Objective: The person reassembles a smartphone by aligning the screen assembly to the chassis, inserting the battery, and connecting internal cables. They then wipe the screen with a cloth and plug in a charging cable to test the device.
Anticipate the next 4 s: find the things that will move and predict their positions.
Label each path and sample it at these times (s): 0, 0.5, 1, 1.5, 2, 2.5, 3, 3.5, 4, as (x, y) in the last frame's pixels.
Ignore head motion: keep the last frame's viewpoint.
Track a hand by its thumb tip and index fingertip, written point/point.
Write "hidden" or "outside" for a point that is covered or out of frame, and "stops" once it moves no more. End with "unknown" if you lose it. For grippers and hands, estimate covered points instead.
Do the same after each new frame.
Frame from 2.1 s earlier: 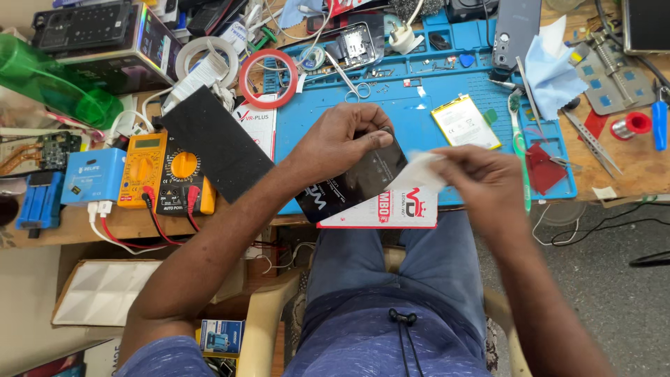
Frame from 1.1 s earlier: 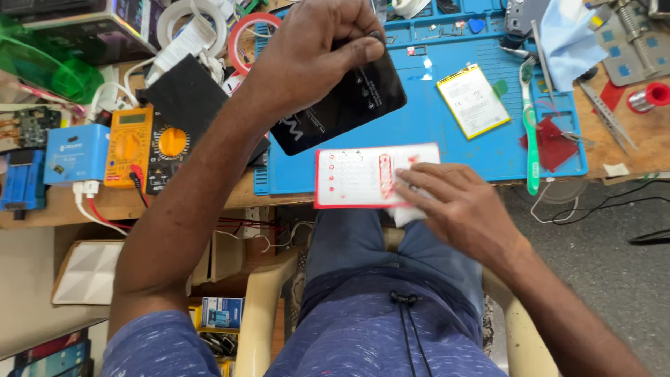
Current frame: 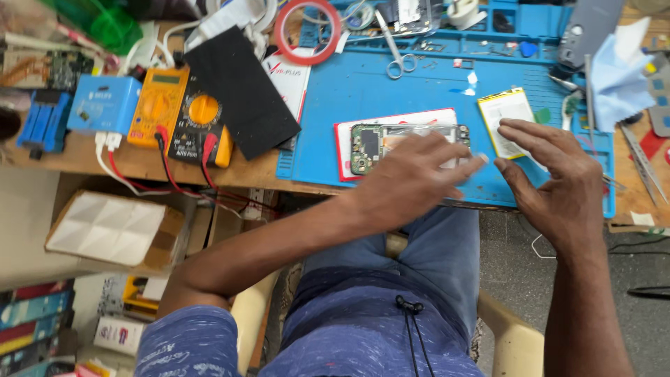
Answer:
opened smartphone with black screen: (408, 149) (396, 142) (394, 139) (388, 141) (366, 145) (356, 145) (347, 146) (344, 148) (342, 149)
small white wiping cloth: (530, 131) (517, 139) stops
left hand: (451, 181)/(472, 146) (358, 166)/(361, 110) (372, 170)/(373, 120) (372, 172)/(376, 121) (369, 175)/(365, 128) (370, 176)/(363, 131) (370, 178)/(363, 133) stops
right hand: (504, 163)/(509, 128) (452, 156)/(442, 140) (431, 136)/(423, 115) (422, 150)/(416, 135) (395, 154)/(405, 131) (396, 160)/(385, 148) (394, 164)/(377, 150) (399, 165)/(375, 152) (400, 167)/(376, 157)

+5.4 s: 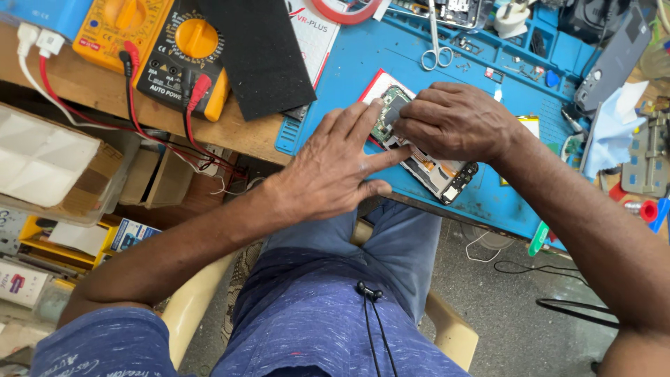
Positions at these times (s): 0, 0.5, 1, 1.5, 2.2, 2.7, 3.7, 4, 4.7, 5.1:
opened smartphone with black screen: (422, 147) (425, 147) (431, 150) (440, 156) (437, 145) (443, 145) (453, 145) (456, 151) stops
left hand: (391, 189)/(405, 148) (388, 188)/(401, 136) (387, 185)/(400, 136) (401, 168)/(430, 104) (400, 162)/(429, 94) (404, 163)/(428, 98) (413, 165)/(439, 109) (428, 152)/(421, 137) (428, 148)/(433, 142) (420, 168)/(431, 153)
right hand: (414, 139)/(400, 126) (432, 199)/(424, 160) (443, 171)/(433, 132) (444, 148)/(439, 128) (440, 147)/(450, 142) (434, 161)/(442, 135) (456, 168)/(456, 148) (464, 168)/(456, 153) (466, 165)/(466, 161) (453, 184)/(457, 180)

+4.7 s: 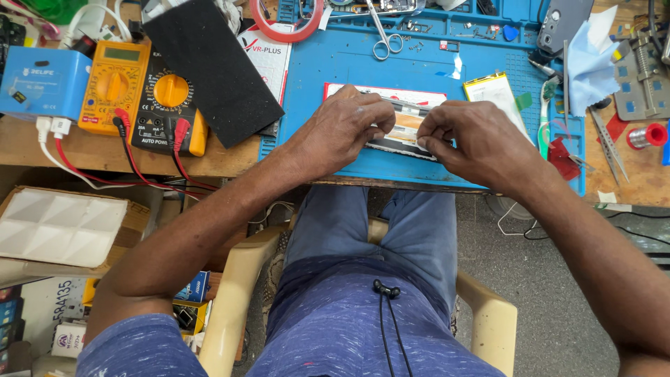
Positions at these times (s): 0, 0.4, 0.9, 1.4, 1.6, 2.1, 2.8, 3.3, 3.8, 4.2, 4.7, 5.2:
opened smartphone with black screen: (400, 129) (400, 129) (398, 126) (404, 128) (408, 127) (405, 127) (400, 129) (400, 129) (400, 129) (409, 117) (397, 119) (396, 116)
small white wiping cloth: (500, 107) (500, 107) (500, 107) (500, 107) (500, 107) (506, 114) (512, 123) (587, 52) stops
white phone battery with yellow edges: (492, 105) (492, 105) (492, 105) (492, 105) (492, 105) (492, 105) (492, 105) (495, 113) (512, 70) (424, 101) (412, 120) (407, 119)
left hand: (381, 135)/(383, 128) (383, 156)/(390, 139) (385, 150)/(382, 144) (389, 159)/(380, 129) (391, 113)/(397, 92) (404, 93)/(398, 94) (404, 91)/(407, 85) (395, 88)/(400, 76) (386, 145)/(391, 139) (365, 164)/(392, 137) (361, 174)/(377, 140) (359, 139)/(360, 82)
right hand: (425, 142)/(425, 139) (416, 163)/(420, 158) (424, 152)/(411, 131) (453, 130)/(444, 116) (446, 124)/(444, 106) (438, 110)/(441, 104) (500, 132)/(509, 113) (483, 136)/(518, 99) (526, 80)/(528, 59) (441, 84)/(430, 69) (425, 104)/(415, 92) (418, 117)/(422, 95)

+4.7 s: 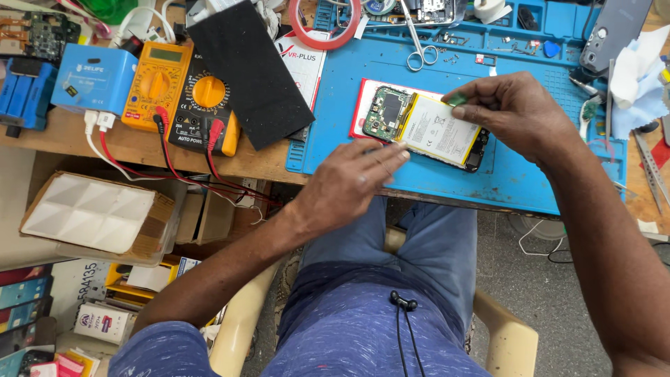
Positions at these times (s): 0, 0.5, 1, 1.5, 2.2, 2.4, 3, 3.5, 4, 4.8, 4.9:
left hand: (385, 182)/(403, 149) (385, 147)/(390, 90) (383, 147)/(387, 92) (384, 149)/(399, 111) (396, 137)/(411, 99) (420, 111)/(425, 94) (425, 93)/(421, 89) (409, 151)/(418, 125) (408, 147)/(433, 117) (415, 149)/(429, 116) (415, 149)/(430, 115)
right hand: (455, 114)/(445, 101) (446, 128)/(452, 106) (453, 122)/(447, 103) (453, 129)/(449, 107) (475, 120)/(475, 104) (467, 120)/(468, 113) (436, 108)/(438, 101) (448, 118)/(440, 107) (437, 177)/(453, 121) (429, 194)/(422, 159) (424, 204)/(421, 161)

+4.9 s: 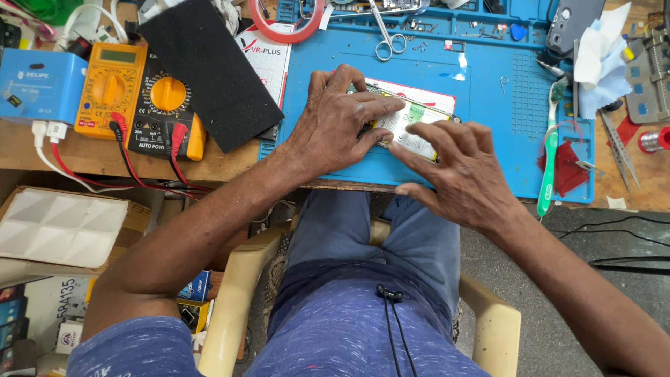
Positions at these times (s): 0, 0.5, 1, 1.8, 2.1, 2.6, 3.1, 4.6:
opened smartphone with black screen: (404, 126) (402, 122) (397, 117) (388, 123) stops
left hand: (390, 136)/(402, 101) (389, 137)/(401, 99) (379, 111)/(400, 81) (358, 130)/(359, 95) (358, 129)/(359, 95) (358, 131)/(359, 92) (359, 132)/(359, 94) (351, 121)/(360, 95)
right hand: (402, 193)/(396, 149) (415, 203)/(410, 150) (404, 165)/(404, 107) (399, 123)/(375, 93) (390, 122)/(375, 97) (400, 125)/(374, 96) (397, 124)/(377, 95) (394, 116)/(376, 97)

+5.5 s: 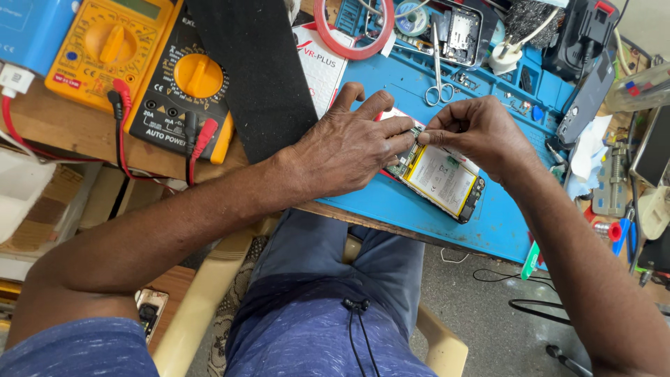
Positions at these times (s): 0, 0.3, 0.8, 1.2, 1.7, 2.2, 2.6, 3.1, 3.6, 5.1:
opened smartphone with black screen: (431, 174) (436, 175) (434, 173) (429, 175) (429, 174) (428, 171) (442, 144) (469, 157) (488, 151) (474, 142)
white phone battery with yellow edges: (441, 179) (441, 179) (441, 179) (441, 179) (441, 179) (441, 179) (454, 154) (474, 178) (488, 175) (469, 163)
left hand: (396, 159)/(410, 138) (392, 156)/(410, 136) (393, 158)/(411, 135) (394, 159)/(410, 136) (396, 160)/(411, 137) (410, 133)/(423, 87) (411, 154)/(380, 99) (477, 134)/(479, 110) (508, 133)/(512, 110) (494, 124)/(496, 99)
right hand: (421, 142)/(428, 138) (421, 141)/(428, 139) (432, 143)/(431, 131) (427, 146)/(424, 136) (425, 143)/(426, 134) (432, 209)/(446, 145) (451, 176)/(464, 120) (520, 154)/(544, 117) (530, 134)/(535, 116) (512, 123)/(515, 115)

